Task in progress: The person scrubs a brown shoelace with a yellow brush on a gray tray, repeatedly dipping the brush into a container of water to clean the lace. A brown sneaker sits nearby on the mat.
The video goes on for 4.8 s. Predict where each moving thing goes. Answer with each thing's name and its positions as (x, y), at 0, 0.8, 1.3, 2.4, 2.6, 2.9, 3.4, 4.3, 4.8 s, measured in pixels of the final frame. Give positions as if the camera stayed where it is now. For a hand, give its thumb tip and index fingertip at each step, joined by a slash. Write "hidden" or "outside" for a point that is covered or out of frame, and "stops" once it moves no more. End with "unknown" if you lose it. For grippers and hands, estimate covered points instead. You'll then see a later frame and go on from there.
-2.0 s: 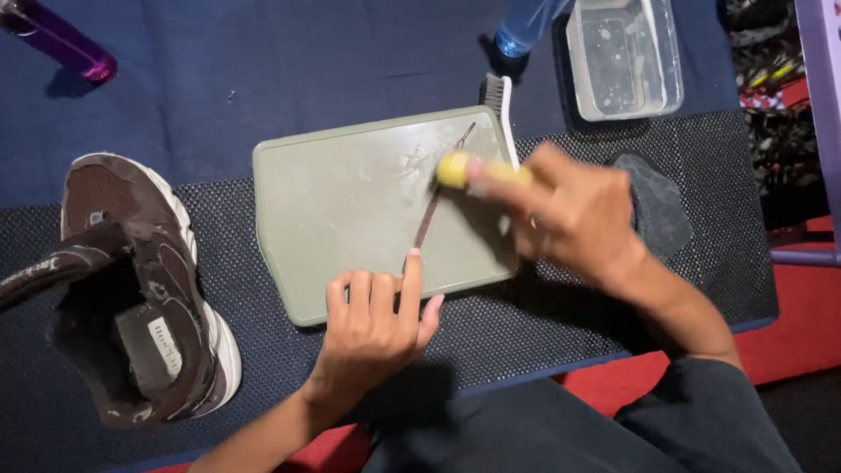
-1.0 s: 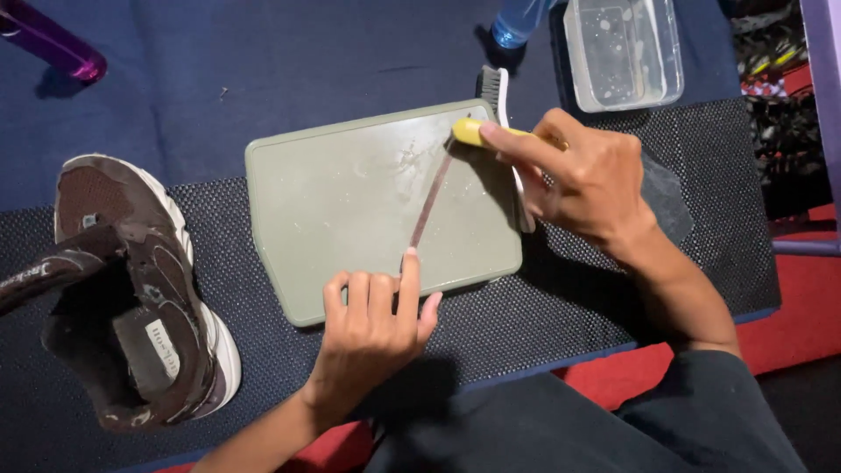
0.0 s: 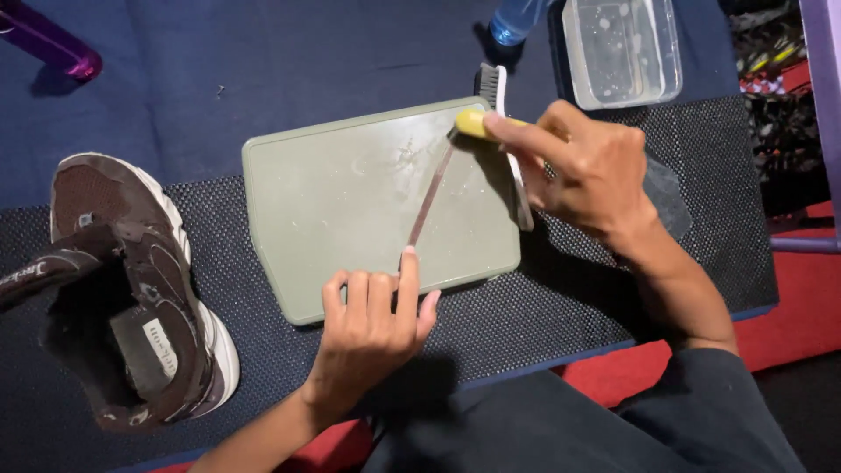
yellow scrub brush: (494, 127) (454, 132) (466, 143) (487, 229) (482, 244) (489, 222) (499, 200) (520, 155) (523, 152)
brown shoelace: (426, 208) (421, 214) (440, 217) (458, 198) (455, 211) (460, 194) (447, 225) (450, 215) (453, 214)
left hand: (437, 290)/(406, 254) (406, 262)/(398, 240) (401, 268)/(407, 247) (424, 264)/(434, 243) (426, 271)/(426, 264) (428, 274)/(427, 261) stops
right hand: (517, 149)/(484, 131) (482, 128)/(461, 115) (481, 120)/(471, 120) (514, 234)/(476, 212) (539, 262)/(471, 231) (539, 231)/(478, 206) (543, 196)/(492, 179) (553, 179)/(505, 161) (546, 174)/(501, 159)

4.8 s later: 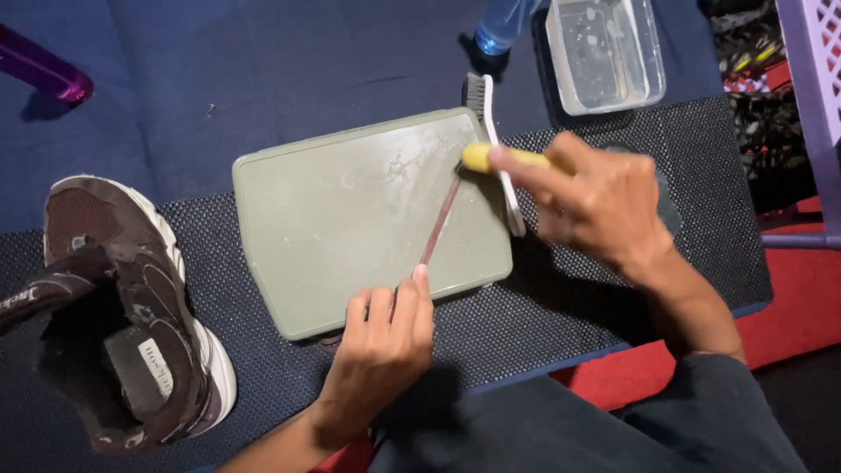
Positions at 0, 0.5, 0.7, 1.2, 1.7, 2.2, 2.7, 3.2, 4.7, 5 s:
yellow scrub brush: (507, 159) (538, 90) (527, 103) (544, 109) (551, 122) (470, 169) (540, 170) hidden (433, 213) (427, 222)
brown shoelace: (440, 223) (441, 220) (440, 220) (437, 237) (428, 249) (424, 250) (411, 163) (411, 185) (396, 175) (391, 175)
left hand: (418, 288)/(421, 267) (418, 301)/(419, 267) (412, 300)/(418, 267) (411, 239)/(419, 217) (445, 162)/(457, 157) (422, 132)/(417, 127) (252, 127)/(258, 131) (346, 270)/(349, 267) (381, 315)/(375, 301) (389, 305)/(377, 319)
right hand: (531, 180)/(486, 167) (559, 119)/(549, 72) (545, 123)/(536, 99) (529, 133)/(536, 94) (527, 148)/(518, 129) (430, 218)/(445, 160) (544, 219)/(536, 202) unknown

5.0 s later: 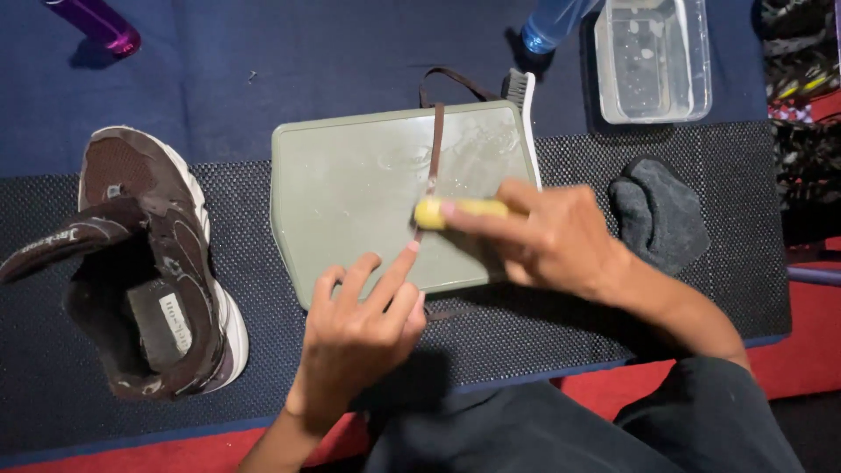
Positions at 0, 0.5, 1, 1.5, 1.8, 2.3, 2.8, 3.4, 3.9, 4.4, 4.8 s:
yellow scrub brush: (463, 212) (465, 182) (449, 249) (445, 249) (443, 240) (459, 160) (427, 175) (439, 186) (443, 157) (449, 248) (461, 209)
brown shoelace: (435, 160) (432, 156) (423, 179) (419, 179) (419, 182) (419, 212) (412, 222) (430, 229) (426, 217) (433, 197) (434, 180)
left hand: (417, 289)/(403, 301) (443, 271)/(416, 242) (426, 297)/(397, 282) (431, 323)/(402, 298) (416, 312)/(404, 299) (397, 317)/(403, 298) (366, 296)/(381, 288) (367, 300)/(397, 272) (373, 280)/(383, 274) (379, 299)/(389, 277) (401, 312)/(391, 316)
right hand: (496, 225)/(449, 211) (493, 206)/(454, 189) (493, 248)/(440, 236) (474, 254)/(436, 234) (475, 242)/(431, 229) (461, 182)/(447, 142) (460, 162)/(444, 156) (481, 187)/(468, 168) (457, 171)/(448, 136) (491, 258)/(441, 236) (493, 233)/(446, 211)

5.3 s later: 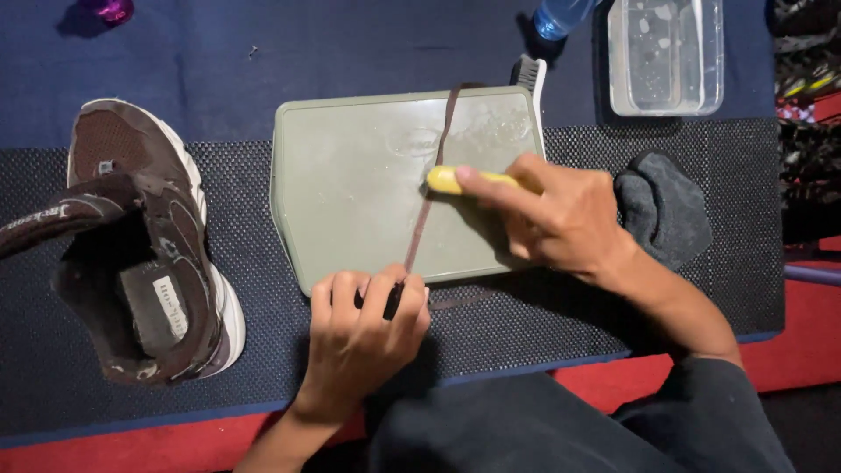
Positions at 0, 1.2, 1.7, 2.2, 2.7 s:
yellow scrub brush: (473, 183) (465, 206) (479, 168) (481, 158) (466, 207)
brown shoelace: (424, 212) (435, 170) (426, 202) (430, 195) (441, 173)
left hand: (417, 289)/(416, 277) (441, 296)/(414, 272) (430, 297)/(405, 277) (439, 298)/(405, 302) (424, 302)/(408, 289)
right hand: (491, 208)/(459, 190) (491, 215)/(456, 195) (492, 196)/(463, 178) (488, 194)/(467, 171) (495, 211)/(457, 198)

